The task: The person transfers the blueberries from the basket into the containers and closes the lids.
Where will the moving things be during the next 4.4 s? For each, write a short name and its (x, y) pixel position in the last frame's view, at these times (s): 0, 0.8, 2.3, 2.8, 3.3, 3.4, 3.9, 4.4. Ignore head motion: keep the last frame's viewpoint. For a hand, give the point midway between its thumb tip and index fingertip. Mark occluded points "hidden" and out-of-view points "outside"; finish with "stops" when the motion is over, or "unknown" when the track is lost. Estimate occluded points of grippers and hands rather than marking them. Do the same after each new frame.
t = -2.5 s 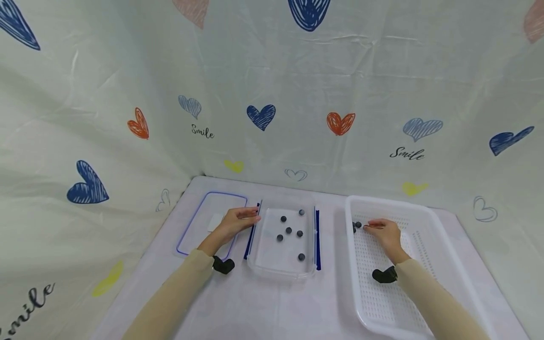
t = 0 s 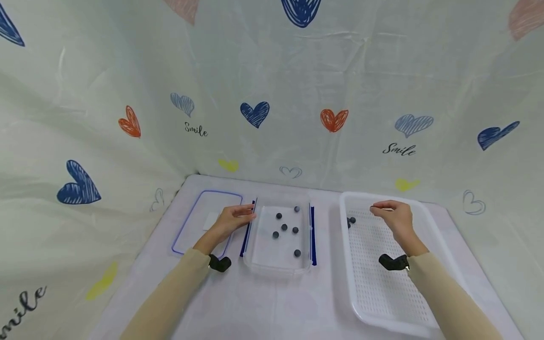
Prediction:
blueberry: (371, 207) (365, 199) (314, 204) (305, 211) (295, 228) (261, 272) stops
right hand: (374, 208) (366, 200) (313, 206) (303, 213) (299, 216) (299, 215) (311, 205) (332, 198)

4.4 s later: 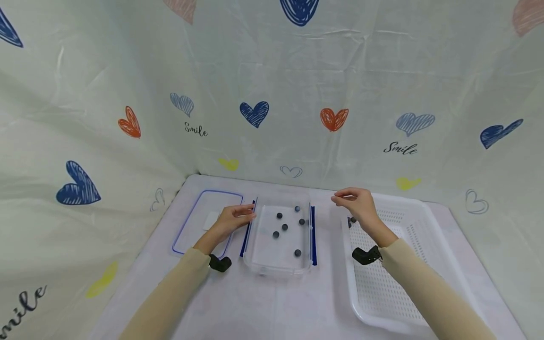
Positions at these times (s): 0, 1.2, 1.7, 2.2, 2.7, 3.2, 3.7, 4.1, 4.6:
blueberry: (354, 219) (354, 219) (354, 219) (354, 219) (352, 219) (352, 219) (356, 218) (361, 214) (365, 212)
right hand: (332, 198) (355, 209) (356, 215) (355, 219) (353, 220) (354, 220) (359, 220) (364, 216) (368, 212)

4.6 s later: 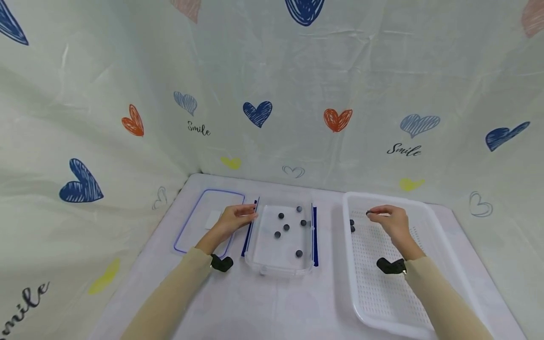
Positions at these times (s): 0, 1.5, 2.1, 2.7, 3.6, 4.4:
blueberry: (368, 213) (354, 203) (333, 204) (311, 211) (284, 235) (284, 235)
right hand: (370, 214) (354, 204) (335, 206) (311, 213) (304, 213) (338, 197)

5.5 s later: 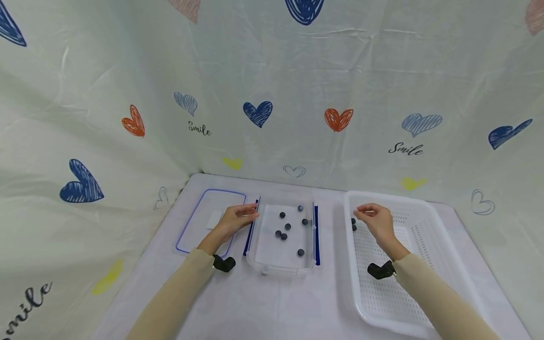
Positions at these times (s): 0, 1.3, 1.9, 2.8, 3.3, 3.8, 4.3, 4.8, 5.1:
blueberry: (354, 228) (355, 227) (354, 228) (359, 222) (365, 216) (366, 205) (351, 198) (325, 199) (312, 205)
right hand: (356, 212) (354, 229) (354, 230) (360, 223) (367, 216) (366, 206) (352, 199) (323, 200) (313, 206)

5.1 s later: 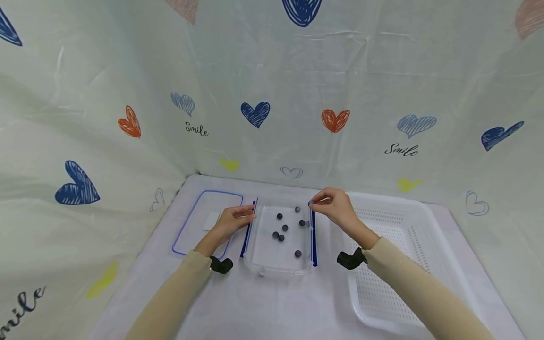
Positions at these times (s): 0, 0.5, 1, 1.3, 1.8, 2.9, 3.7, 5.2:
blueberry: (310, 203) (301, 212) (297, 262) stops
right hand: (310, 206) (300, 215) (296, 219) (304, 212) (331, 196) (352, 211) (351, 218) (350, 225)

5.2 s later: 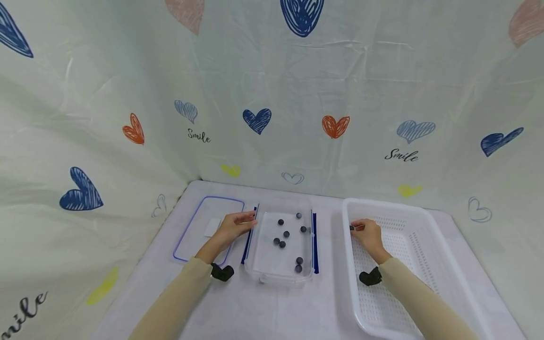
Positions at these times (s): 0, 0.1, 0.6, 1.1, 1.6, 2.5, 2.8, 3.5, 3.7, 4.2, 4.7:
blueberry: (352, 228) (352, 228) (352, 227) (352, 226) (352, 224) (359, 216) (360, 213) (343, 202) (334, 202) (313, 209) (303, 220)
right hand: (351, 230) (351, 230) (351, 229) (350, 229) (352, 226) (359, 219) (359, 215) (342, 204) (333, 204) (313, 211) (302, 223)

